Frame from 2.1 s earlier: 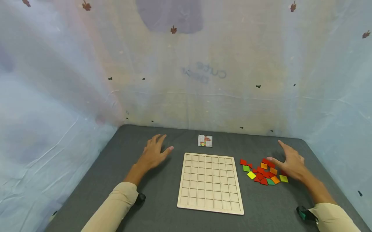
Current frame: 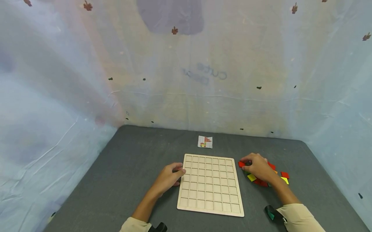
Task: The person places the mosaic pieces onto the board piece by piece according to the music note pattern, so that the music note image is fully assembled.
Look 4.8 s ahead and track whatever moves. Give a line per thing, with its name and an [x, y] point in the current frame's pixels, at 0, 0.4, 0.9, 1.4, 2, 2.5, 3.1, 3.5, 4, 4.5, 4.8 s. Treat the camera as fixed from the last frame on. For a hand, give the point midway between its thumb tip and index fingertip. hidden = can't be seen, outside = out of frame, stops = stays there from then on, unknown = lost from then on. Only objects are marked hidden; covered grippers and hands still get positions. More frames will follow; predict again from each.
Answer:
red square tile: [242, 164] [242, 164] [240, 162] [233, 160] [223, 160] [215, 160] [211, 159] stops
right hand: [239, 166] [239, 166] [237, 163] [231, 162] [220, 162] [213, 161] [209, 162] [208, 162] [207, 162] [209, 161] [213, 160]

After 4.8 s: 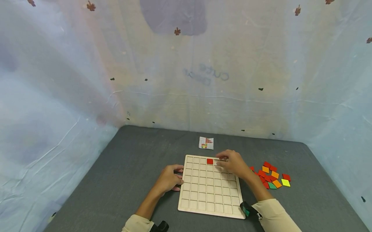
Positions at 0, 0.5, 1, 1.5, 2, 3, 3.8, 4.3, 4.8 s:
red triangle tile: [252, 168] [252, 168] [252, 168] [252, 168] [252, 168] [252, 168] [250, 166] [242, 166] [230, 164]
right hand: [214, 161] [227, 162] [241, 163] [248, 165] [251, 167] [250, 169] [247, 167] [240, 165] [228, 163]

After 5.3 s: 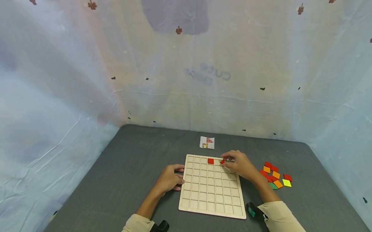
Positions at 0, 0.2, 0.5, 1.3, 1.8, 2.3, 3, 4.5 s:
right hand: [220, 162] [219, 162] [216, 162] [215, 162] [215, 162] [226, 160] [252, 161] [273, 170]

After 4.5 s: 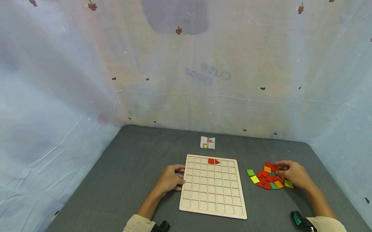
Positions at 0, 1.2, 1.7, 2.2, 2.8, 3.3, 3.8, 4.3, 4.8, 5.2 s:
red square tile: [274, 168] [268, 166] [255, 164] [242, 162] [228, 161] [219, 162] [214, 165] [213, 166] stops
right hand: [274, 170] [267, 169] [253, 166] [240, 164] [225, 163] [217, 164] [212, 167] [211, 168] stops

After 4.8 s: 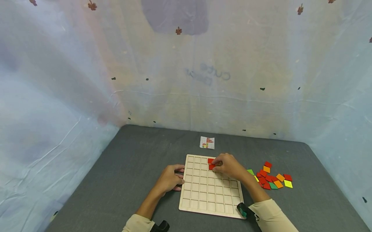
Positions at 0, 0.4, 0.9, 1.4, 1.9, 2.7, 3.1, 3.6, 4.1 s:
right hand: [210, 169] [209, 169] [219, 165] [239, 162] [257, 162] [268, 164] [270, 164] [269, 166] [269, 167]

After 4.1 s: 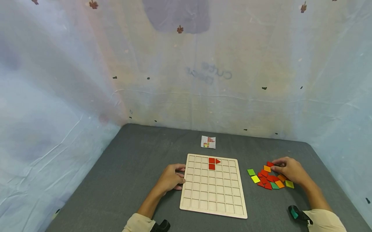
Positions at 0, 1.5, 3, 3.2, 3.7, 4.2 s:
red square tile: [270, 164] [243, 163] [221, 164] [221, 166] stops
right hand: [270, 167] [242, 165] [221, 166] [220, 167] stops

